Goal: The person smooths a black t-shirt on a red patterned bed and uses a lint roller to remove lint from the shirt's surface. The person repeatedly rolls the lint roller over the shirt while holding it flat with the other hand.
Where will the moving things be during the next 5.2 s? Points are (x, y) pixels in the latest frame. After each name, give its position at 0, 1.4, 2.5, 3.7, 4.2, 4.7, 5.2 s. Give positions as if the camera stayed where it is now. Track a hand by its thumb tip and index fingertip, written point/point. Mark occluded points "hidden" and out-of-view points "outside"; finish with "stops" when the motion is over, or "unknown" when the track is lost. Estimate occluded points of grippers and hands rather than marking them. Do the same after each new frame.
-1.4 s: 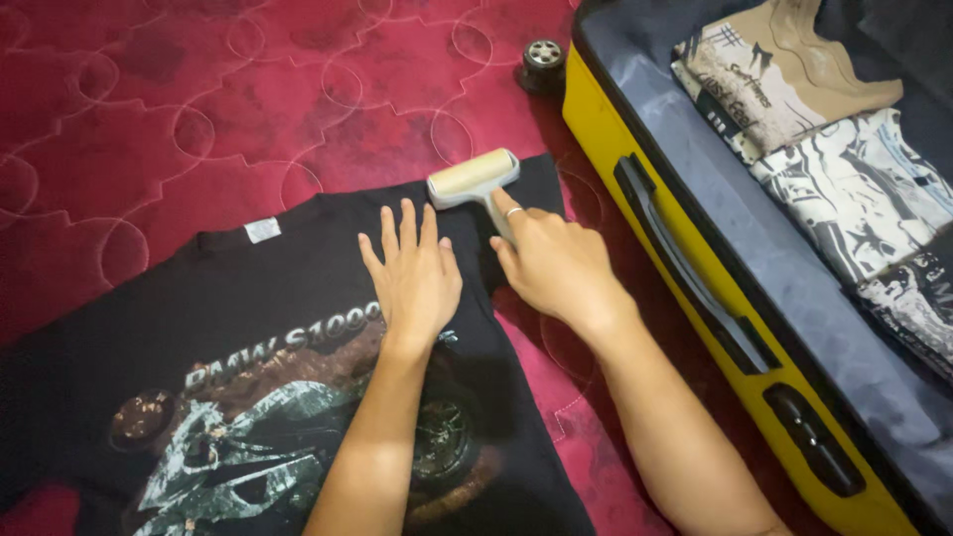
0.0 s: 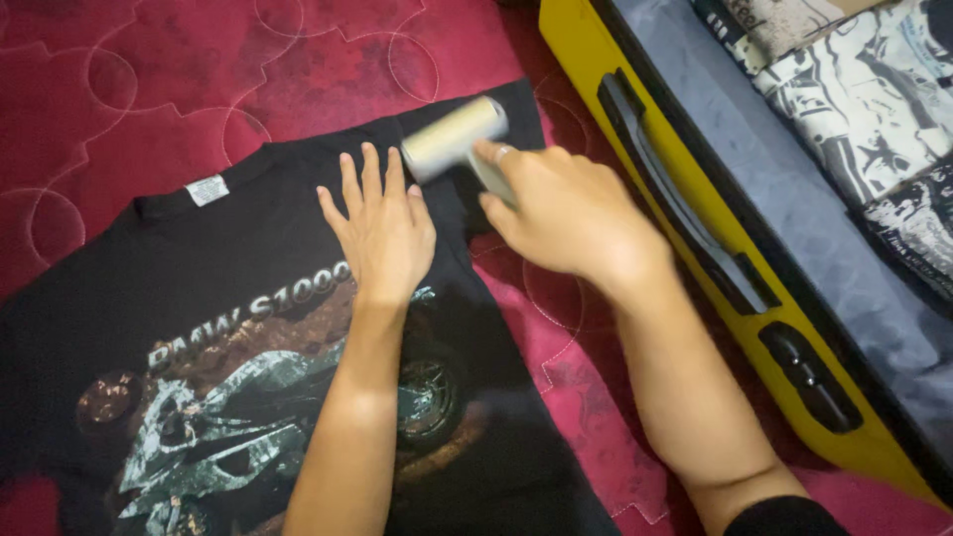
lint roller with gray handle: (465, 150) (529, 175) (442, 121) (492, 196) (439, 115) (521, 152) (498, 104)
right hand: (490, 205)/(485, 152) (561, 203)/(545, 165) (466, 179)/(467, 122) (522, 226)/(511, 187) (465, 174)/(464, 114) (544, 179)/(559, 166) (506, 160)/(518, 100)

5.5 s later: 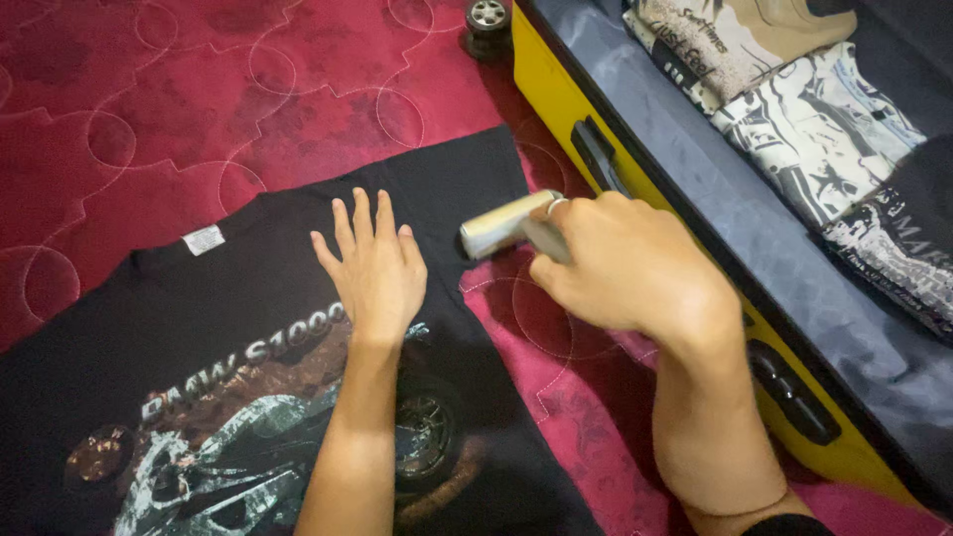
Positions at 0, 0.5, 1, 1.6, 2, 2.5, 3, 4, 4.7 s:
lint roller with gray handle: (520, 229) (487, 187) (472, 172) (508, 284) (520, 287) (520, 287) (520, 287) (495, 244) (508, 244)
left hand: (406, 233)/(380, 195) (405, 236)/(378, 197) (410, 243)/(385, 208) outside/(509, 492) outside outside outside (420, 229)/(393, 180) (426, 253)/(399, 184)
right hand: (550, 263)/(559, 232) (503, 224)/(508, 184) (484, 237)/(487, 178) (508, 417)/(507, 349) outside/(500, 503) outside outside (496, 287)/(499, 238) (495, 290)/(503, 236)

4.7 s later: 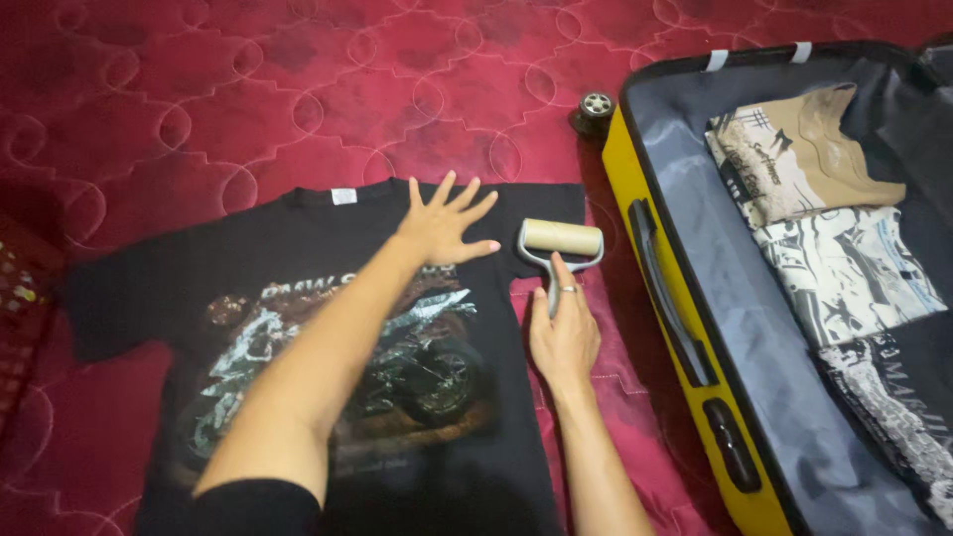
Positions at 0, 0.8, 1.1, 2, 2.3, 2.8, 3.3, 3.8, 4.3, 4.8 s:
lint roller with gray handle: (558, 256) (589, 251) (589, 249) (439, 205) (441, 212) (441, 209) (441, 225) (437, 187) (399, 236) (372, 195)
left hand: (492, 251)/(490, 195) (557, 273)/(551, 224) (564, 289)/(575, 268) (405, 239)/(391, 198) (403, 238)/(392, 199) (403, 238)/(393, 200) (403, 239)/(393, 199) (402, 239)/(392, 200) (353, 215)/(335, 179) (346, 230)/(325, 197)
right hand: (537, 290)/(557, 252) (558, 285)/(592, 253) (562, 287)/(599, 254) (445, 235)/(459, 200) (444, 242)/(459, 211) (443, 241)/(461, 212) (446, 244)/(464, 223) (437, 217)/(459, 185) (417, 264)/(434, 230) (380, 229)/(395, 194)

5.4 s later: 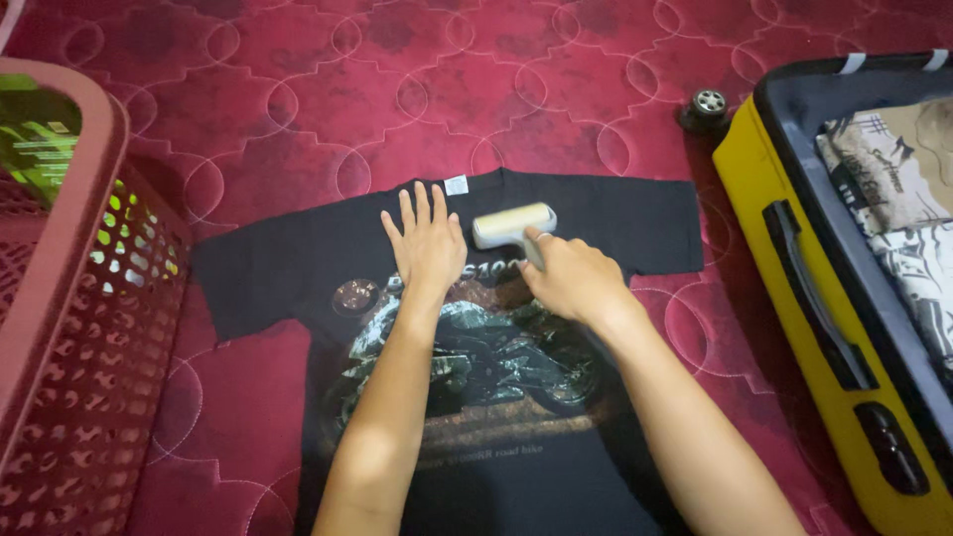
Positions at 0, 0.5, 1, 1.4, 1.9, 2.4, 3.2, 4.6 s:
lint roller with gray handle: (520, 234) (510, 207) (506, 205) (551, 252) (532, 179) (590, 243) (588, 236) (514, 233)
left hand: (454, 220)/(433, 188) (456, 220)/(435, 187) (454, 220)/(434, 185) (453, 219)/(433, 185) (451, 218)/(431, 185) (499, 234)/(491, 195) (501, 240)/(482, 196) (459, 219)/(428, 185)
right hand: (525, 268)/(531, 230) (509, 246)/(519, 208) (504, 247)/(517, 202) (556, 283)/(569, 249) (531, 219)/(546, 182) (587, 272)/(599, 239) (592, 268)/(599, 232) (517, 274)/(526, 232)

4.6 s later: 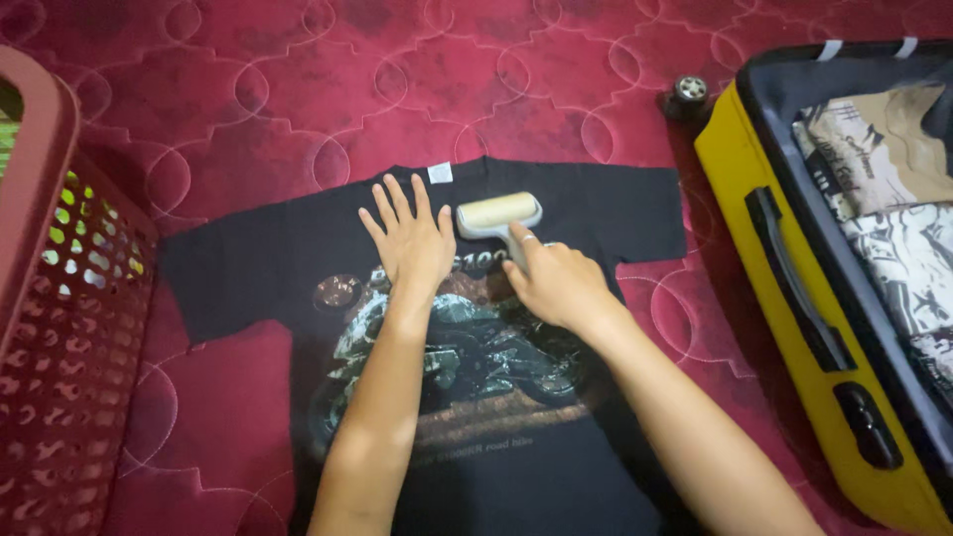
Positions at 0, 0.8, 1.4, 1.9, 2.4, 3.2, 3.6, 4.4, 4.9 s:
lint roller with gray handle: (505, 225) (529, 240) (525, 165) (579, 224) (562, 173) (571, 180) (574, 189) (580, 174) (591, 231)
left hand: (446, 212)/(413, 177) (446, 213)/(412, 179) (444, 212)/(411, 178) (446, 211)/(414, 177) (519, 241)/(508, 200) (477, 279)/(467, 228) (429, 245)/(402, 201) (595, 249)/(577, 189) (611, 303)/(589, 239)
right hand: (509, 266)/(516, 223) (560, 265)/(551, 233) (525, 208)/(533, 168) (587, 253)/(594, 222) (558, 216)/(572, 177) (558, 231)/(580, 183) (561, 236)/(580, 185) (613, 217)/(609, 200) (610, 221)/(604, 203)

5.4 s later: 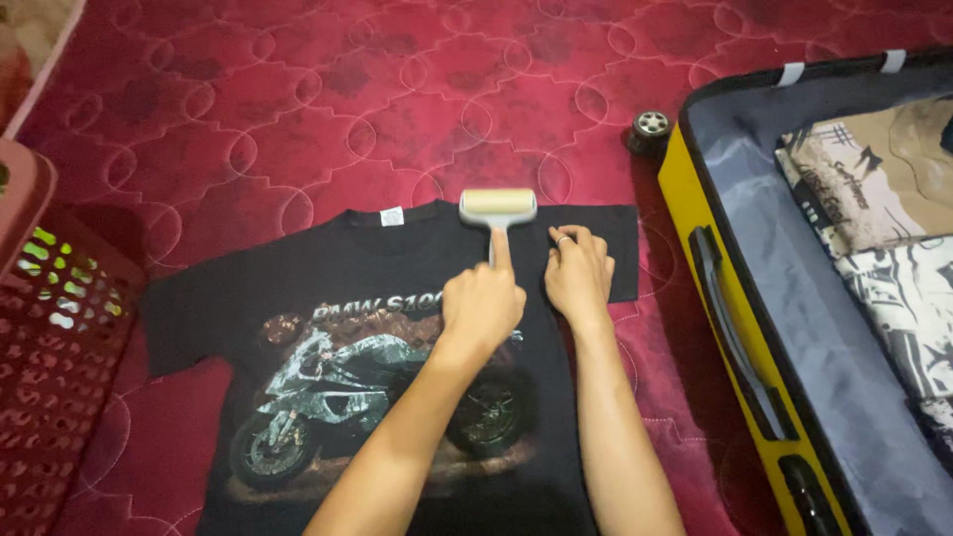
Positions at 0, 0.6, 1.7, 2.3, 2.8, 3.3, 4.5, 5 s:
lint roller with gray handle: (497, 217) (454, 218) (429, 220) (434, 222) (428, 197) (470, 261) (495, 207) (501, 213)
left hand: (513, 289)/(489, 226) (485, 286)/(454, 226) (453, 280)/(428, 224) (460, 292)/(432, 235) (448, 256)/(424, 205) (491, 331)/(473, 275) (517, 277)/(496, 218) (521, 286)/(503, 225)
right hand: (551, 251)/(552, 229) (519, 252)/(521, 222) (490, 274)/(487, 243) (489, 271)/(486, 241) (486, 274)/(486, 244) (533, 235)/(533, 216) (555, 227)/(555, 209) (548, 227)/(549, 208)

